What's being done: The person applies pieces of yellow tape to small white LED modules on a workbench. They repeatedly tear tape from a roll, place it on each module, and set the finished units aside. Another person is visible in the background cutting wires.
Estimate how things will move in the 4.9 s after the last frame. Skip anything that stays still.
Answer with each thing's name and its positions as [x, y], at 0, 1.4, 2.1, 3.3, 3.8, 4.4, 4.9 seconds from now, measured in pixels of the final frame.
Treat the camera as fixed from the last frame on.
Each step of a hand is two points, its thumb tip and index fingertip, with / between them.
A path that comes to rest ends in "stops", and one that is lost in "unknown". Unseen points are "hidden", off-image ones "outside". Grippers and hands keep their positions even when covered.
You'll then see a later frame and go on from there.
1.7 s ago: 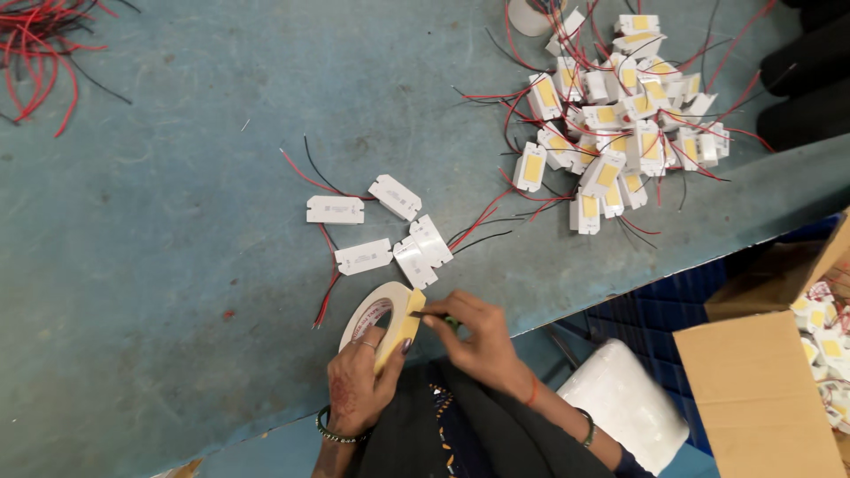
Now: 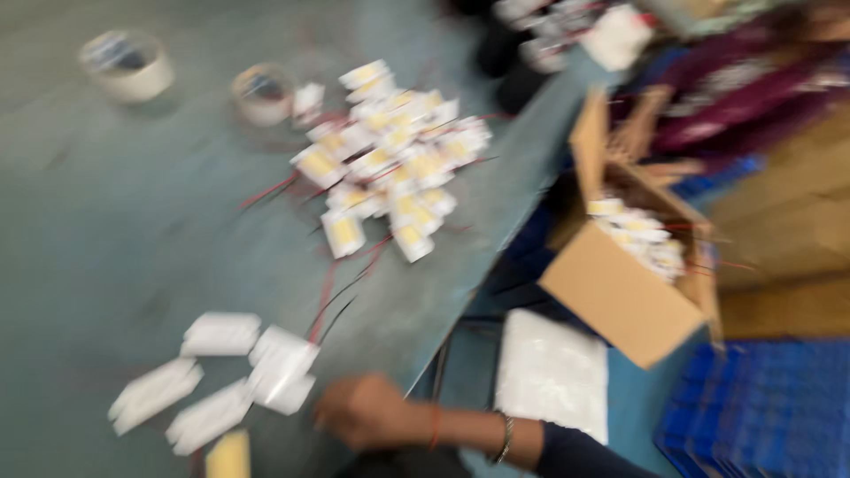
yellow tape roll: [228, 455] [278, 438] [240, 442] [227, 443] [244, 464] outside outside
small green cutter: hidden [315, 432] [328, 399] hidden hidden [335, 361] [335, 361]
piece of yellow tape: hidden hidden hidden hidden hidden [247, 467] [282, 331]
left hand: [271, 458]/[263, 444] [300, 450]/[294, 451] [262, 468]/[254, 448] [210, 469]/[244, 472] outside outside outside
right hand: [332, 425]/[329, 421] [299, 435]/[291, 432] [306, 405]/[297, 400] [311, 438]/[303, 432] [311, 375]/[301, 364] [277, 454]/[271, 440] [310, 316]/[308, 306]

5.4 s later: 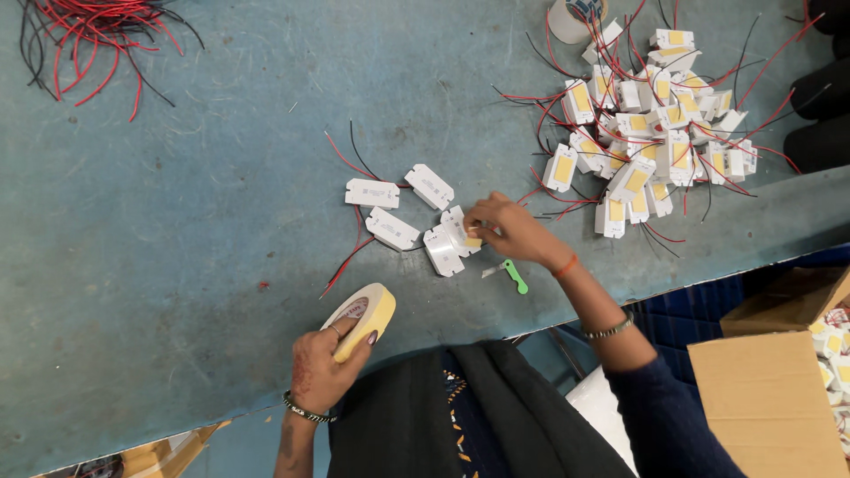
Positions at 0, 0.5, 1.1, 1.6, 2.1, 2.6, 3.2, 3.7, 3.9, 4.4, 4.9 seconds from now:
yellow tape roll: [359, 321] [360, 319] [387, 307] [393, 299] [367, 320] [365, 319] [370, 312] [376, 308] [378, 316] [355, 325] [352, 324]
piece of yellow tape: hidden hidden hidden hidden [488, 250] [446, 255] [443, 256] stops
piece of yellow tape: hidden hidden hidden hidden hidden hidden hidden hidden [413, 316] [397, 238] [392, 242]
left hand: [371, 337]/[360, 322] [372, 336]/[361, 323] [392, 327]/[386, 306] [422, 337]/[407, 304] [396, 343]/[385, 312] [395, 344]/[379, 315] [395, 346]/[376, 304] [413, 343]/[391, 300] [404, 342]/[391, 314] [382, 346]/[370, 320] [381, 347]/[366, 324]
right hand: [472, 233]/[468, 229] [459, 240]/[456, 234] [459, 239]/[452, 220] [433, 316]/[435, 304] [494, 251]/[491, 241] [445, 260]/[441, 253] [427, 259]/[424, 243] [413, 317]/[418, 308] [426, 305]/[427, 295] [402, 234]/[399, 229] [392, 247]/[381, 229]

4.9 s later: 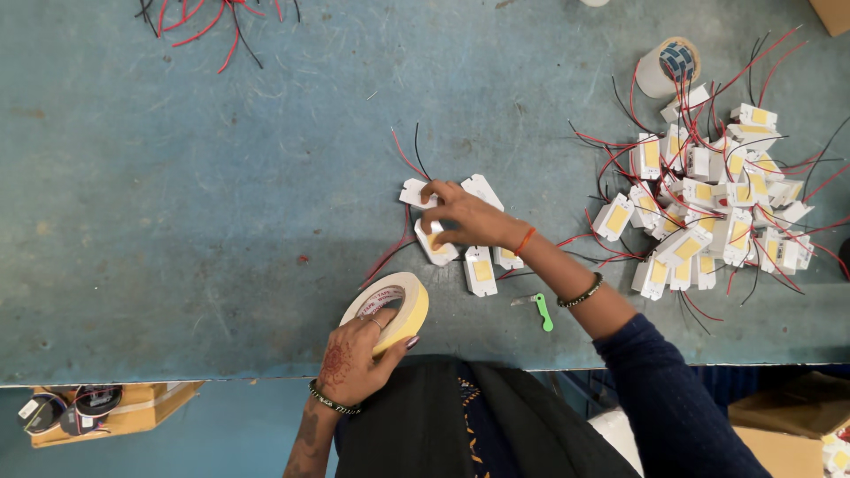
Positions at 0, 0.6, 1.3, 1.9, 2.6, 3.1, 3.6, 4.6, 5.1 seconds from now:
yellow tape roll: [385, 312] [389, 309] [396, 303] [375, 297] [373, 293] [390, 284] [415, 281] [421, 297] [424, 299]
white LED module: [436, 240] [419, 219] stops
piece of yellow tape: [437, 242] [419, 222] stops
left hand: [409, 341]/[397, 315] [405, 339]/[395, 301] [429, 336]/[413, 297] [400, 317]/[382, 287] [391, 316]/[377, 289] [407, 328]/[389, 266] [436, 332]/[421, 264] [440, 326]/[431, 277] [442, 330]/[435, 288]
right hand: [435, 247]/[428, 227] [441, 209]/[431, 199] [429, 317]/[434, 307] [445, 181]/[451, 182] [421, 187]/[448, 178] [469, 211]/[468, 208] [446, 309]/[451, 290] [457, 300]/[467, 292] [462, 314]/[471, 305]

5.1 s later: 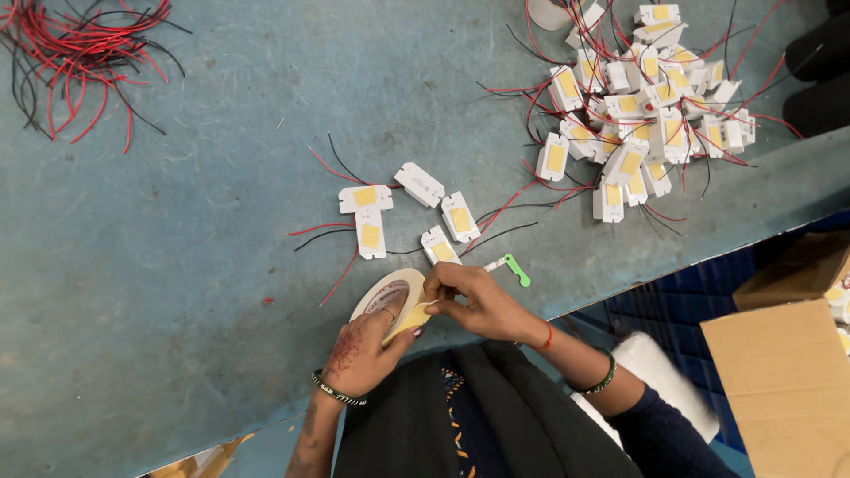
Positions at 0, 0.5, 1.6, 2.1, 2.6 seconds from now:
yellow tape roll: [390, 307] [323, 311] [304, 316] [282, 300] [280, 292]
white LED module: [460, 218] [460, 218] [460, 218] [460, 218] [454, 195]
white LED module: [440, 248] [440, 248] [440, 248] [440, 248] [435, 230]
white LED module: [371, 234] [371, 234] [371, 234] [371, 234] [367, 209]
white LED module: [365, 199] [365, 199] [365, 199] [365, 199] [363, 175]
white LED module: [420, 185] [420, 185] [421, 178] [415, 164] [407, 135]
piece of yellow tape: [460, 219] [460, 219] [460, 219] [460, 219] [453, 196]
piece of yellow tape: [442, 251] [442, 251] [442, 251] [442, 251] [435, 229]
piece of yellow tape: [365, 197] [365, 197] [365, 197] [365, 197] [364, 172]
piece of yellow tape: [421, 312] [502, 174] [424, 175] [418, 164] [410, 135]
left hand: [417, 332]/[402, 294] [359, 334]/[338, 290] [338, 333]/[310, 293] [332, 305]/[303, 282] [399, 224]/[381, 162]
right hand: [429, 311]/[434, 299] [505, 175]/[511, 171] [425, 180]/[416, 172] [410, 162]/[416, 133] [421, 250]/[435, 186]

